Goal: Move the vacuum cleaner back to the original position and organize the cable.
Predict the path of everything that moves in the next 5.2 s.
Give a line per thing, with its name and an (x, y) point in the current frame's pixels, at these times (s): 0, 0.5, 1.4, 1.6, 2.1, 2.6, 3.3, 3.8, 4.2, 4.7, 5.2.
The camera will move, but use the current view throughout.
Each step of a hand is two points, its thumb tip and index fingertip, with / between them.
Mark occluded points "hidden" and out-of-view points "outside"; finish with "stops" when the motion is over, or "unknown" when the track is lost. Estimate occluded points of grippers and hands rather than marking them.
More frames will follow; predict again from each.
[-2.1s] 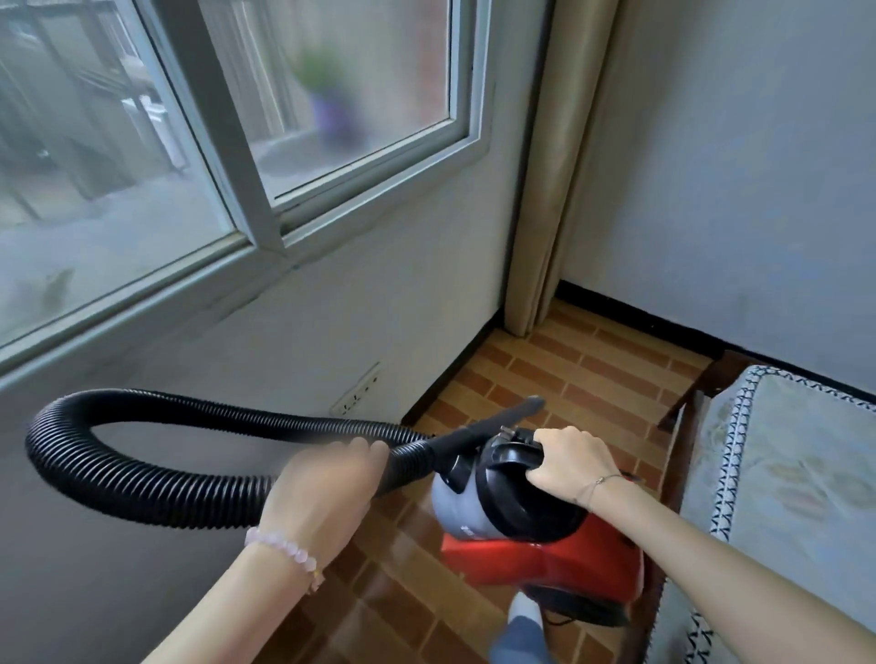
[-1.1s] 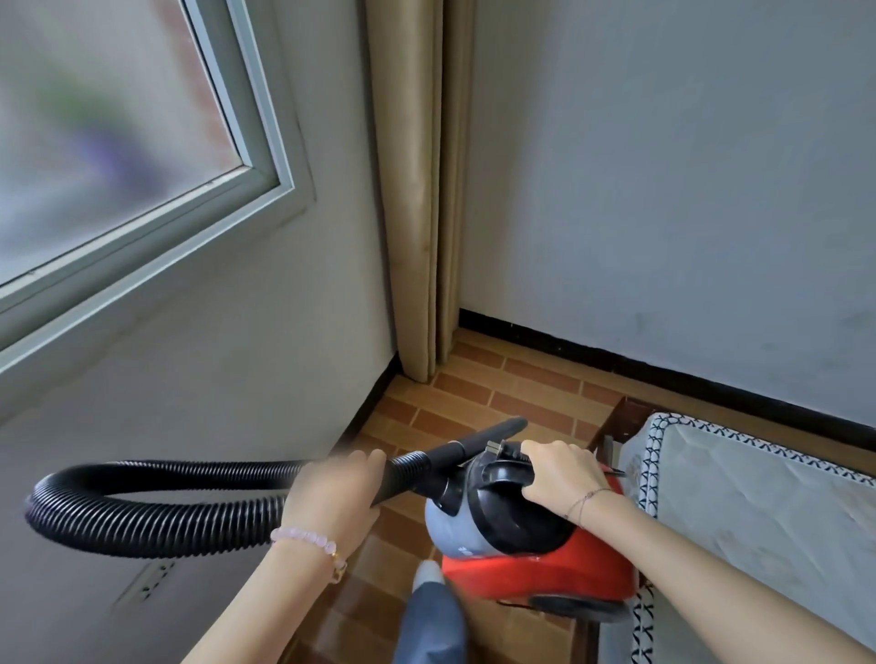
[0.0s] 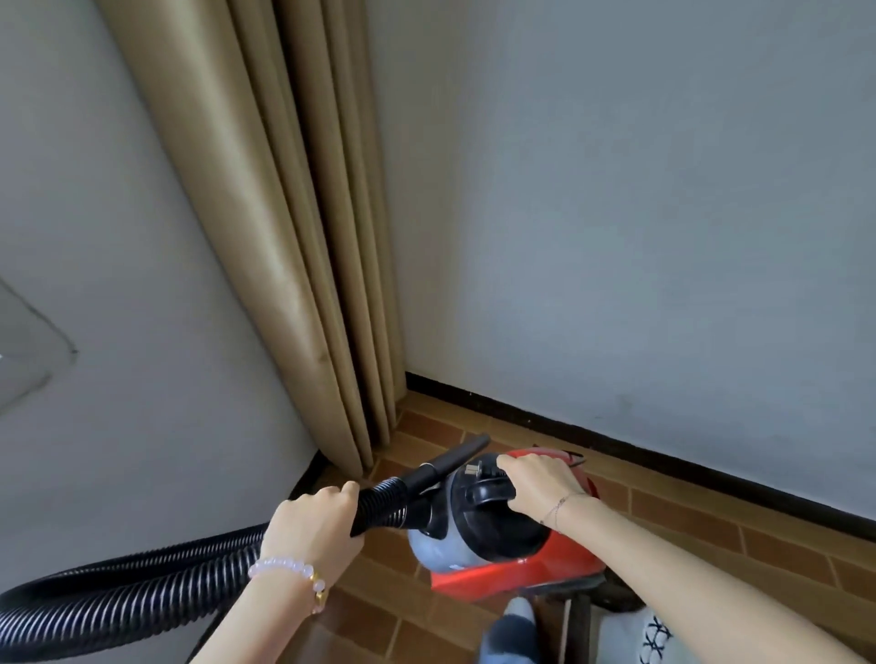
red and black canister vacuum cleaner: (504, 527) (589, 435) (563, 424) (548, 440) (536, 470) (523, 492) (523, 486) (517, 493) stops
black ribbed vacuum hose with nozzle: (109, 609) (360, 492) (383, 465) (406, 507) (475, 509) (476, 532) (479, 522) (445, 538) (441, 525) (437, 509) (450, 492)
black power cord with plug: (562, 514) (619, 384) (580, 415) (546, 433) (586, 464) (580, 474) (575, 470) (575, 470) (575, 470) (575, 470) (555, 456)
left hand: (358, 511)/(352, 493) (484, 424)/(468, 417) (474, 418)/(466, 414) (470, 445)/(464, 443) (484, 489)/(476, 486) (487, 510)/(477, 505) (490, 507)/(478, 505) (460, 524)/(444, 524) unknown
right hand: (516, 483)/(507, 471) (599, 389)/(584, 379) (564, 402)/(549, 395) (548, 424)/(532, 417) (534, 461)/(527, 463) (519, 485)/(511, 486) (527, 479)/(519, 482) unknown

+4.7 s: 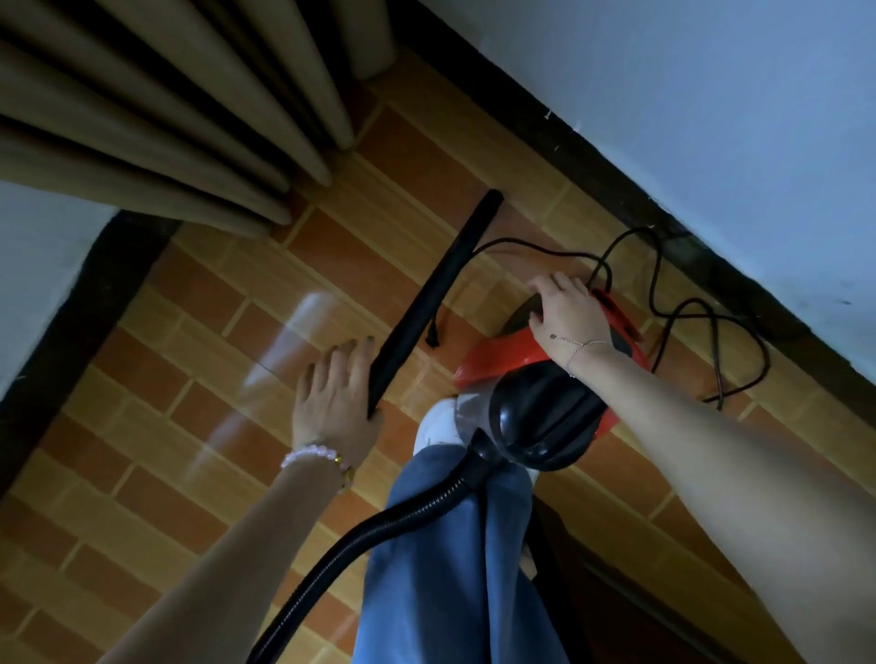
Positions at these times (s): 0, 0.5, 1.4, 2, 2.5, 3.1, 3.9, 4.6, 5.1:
black ribbed vacuum hose with nozzle: (359, 404) (414, 343) outside stops
black power cord with plug: (664, 308) (652, 281) (727, 264) outside hidden hidden hidden outside hidden
left hand: (382, 402)/(365, 329) (414, 351)/(408, 295) (381, 488)/(378, 311) unknown
right hand: (534, 311)/(530, 284) (502, 267)/(503, 241) outside unknown

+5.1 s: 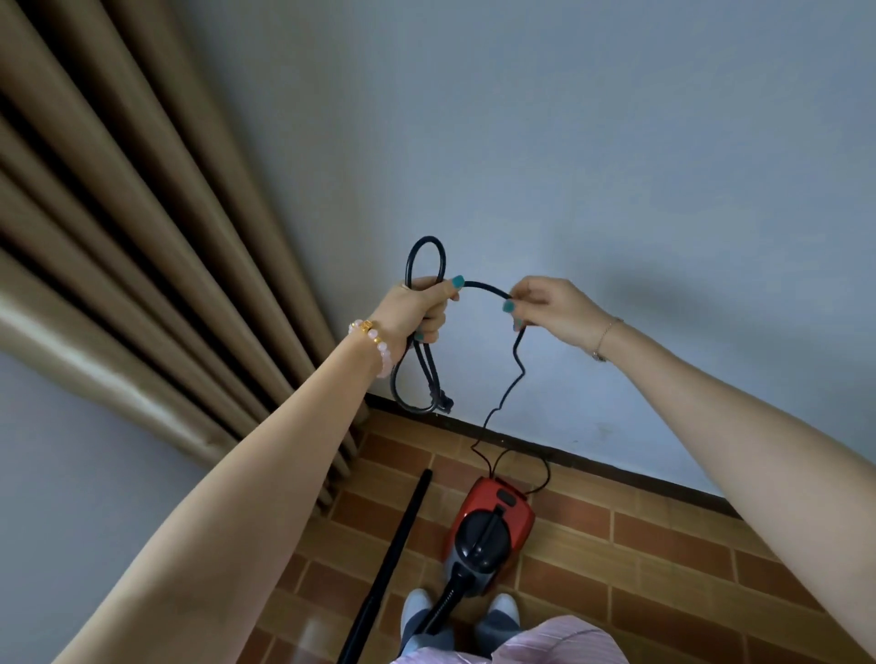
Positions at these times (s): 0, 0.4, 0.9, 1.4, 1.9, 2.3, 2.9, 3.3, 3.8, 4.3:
black power cord with plug: (427, 326) (405, 320) (411, 321) (365, 317) (424, 415) (402, 418) (379, 339) (404, 302) (478, 326) (464, 339)
left hand: (457, 282)/(453, 300) (415, 284)/(408, 293) (424, 292)/(424, 298) (359, 275)/(365, 269) (447, 387)/(458, 387) (439, 387)/(444, 414) (408, 305)/(408, 315) (425, 275)/(428, 283) (489, 323)/(499, 325) (482, 326)/(480, 344)
right hand: (502, 310)/(508, 311) (502, 344)/(480, 348) (457, 356)/(443, 370) (488, 424)/(477, 438) (448, 402)/(455, 392) (478, 393)/(474, 418) (502, 314)/(484, 310) (508, 253)/(491, 245) (496, 290)/(484, 288) (508, 310)/(500, 312)

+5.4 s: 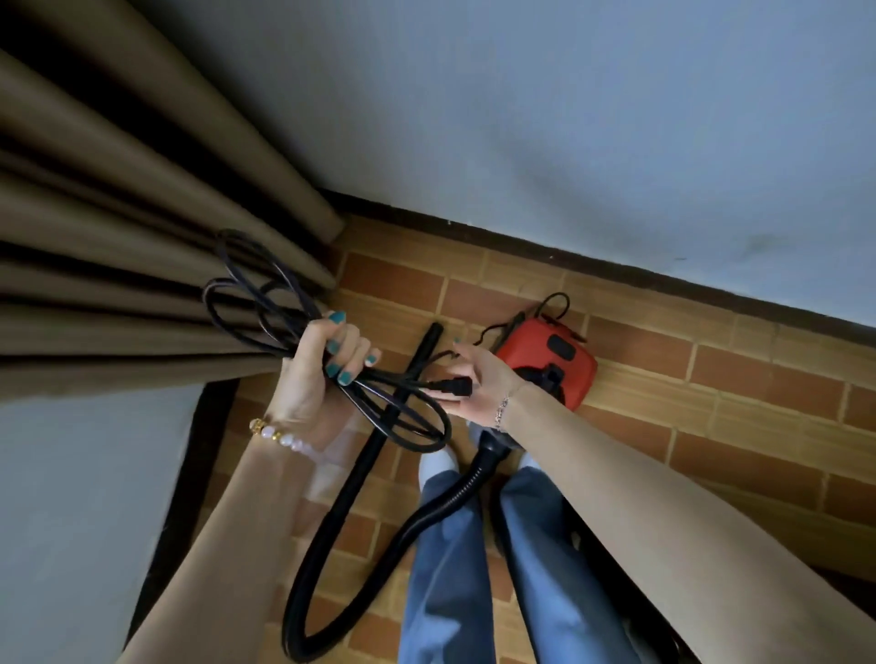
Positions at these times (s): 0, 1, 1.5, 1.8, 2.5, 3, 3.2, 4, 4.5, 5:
black power cord with plug: (328, 349) (439, 410) (416, 378) (398, 349) (470, 312) (512, 281) (504, 269) (465, 290) (468, 289) (463, 282)
left hand: (350, 319)/(328, 352) (470, 377)/(466, 393) (444, 365)/(449, 369) (421, 346)/(435, 339) (496, 313)/(483, 313) (528, 294)/(525, 294) (517, 270)/(512, 280) (476, 285)/(472, 293) (474, 279)/(469, 288) (467, 275)/(469, 278)
right hand: (446, 348)/(432, 365) (453, 408)/(448, 410) (487, 343)/(484, 311) (490, 298)/(498, 280) (516, 284)/(515, 290) (539, 270)/(530, 264) (563, 278)/(550, 268) (558, 304)/(548, 298) (541, 297)/(530, 290) (484, 309)/(497, 280)

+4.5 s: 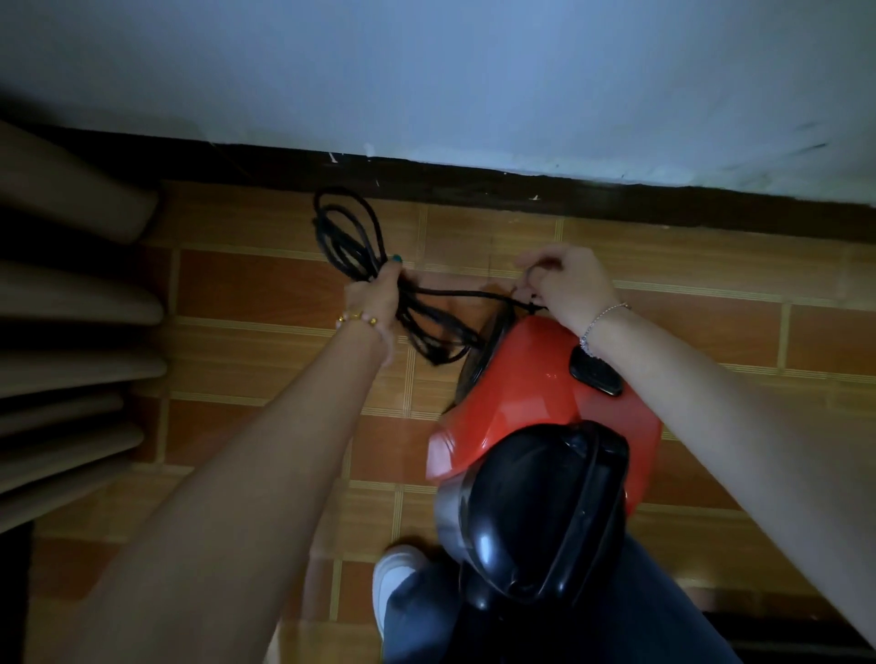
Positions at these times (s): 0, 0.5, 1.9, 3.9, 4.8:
red and black canister vacuum cleaner: (542, 459) (542, 459) (535, 448) (517, 360) (517, 360)
black power cord with plug: (390, 285) (383, 273) (366, 258) stops
left hand: (402, 264)/(400, 280) (389, 258)/(390, 263) (435, 410)/(458, 412) outside/(376, 652) outside
right hand: (533, 276)/(509, 266) (431, 316)/(445, 258) (655, 390)/(630, 381) (406, 605)/(372, 506) outside/(414, 643)

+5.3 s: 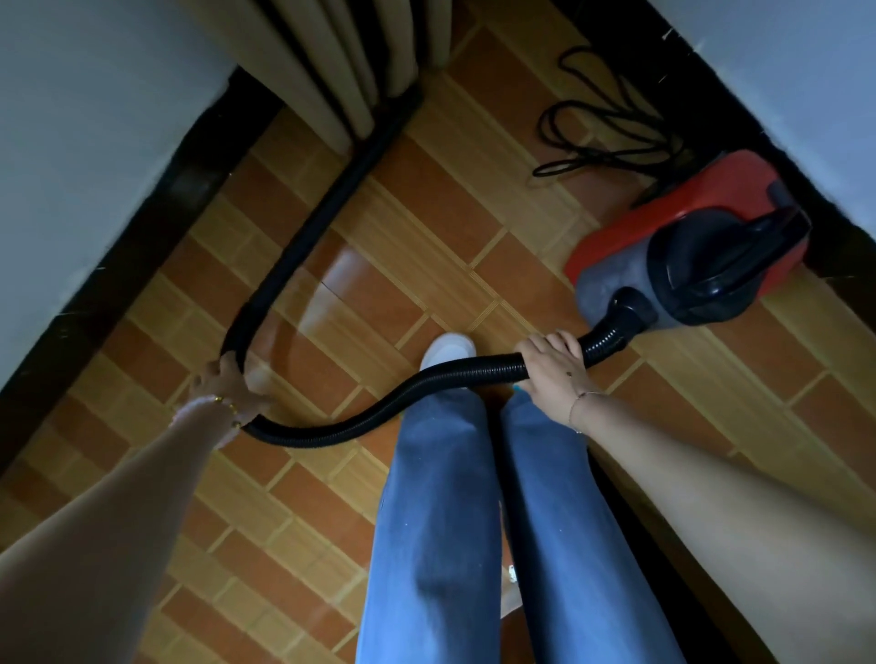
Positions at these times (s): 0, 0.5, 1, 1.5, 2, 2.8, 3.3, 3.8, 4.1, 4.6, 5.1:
black ribbed vacuum hose with nozzle: (246, 411) (241, 410) (246, 424) (128, 455) (86, 456) hidden hidden hidden hidden hidden hidden
right hand: (520, 371)/(516, 353) (519, 372)/(514, 349) (517, 384)/(522, 363) (377, 434)/(379, 400) (391, 458)/(388, 456) unknown

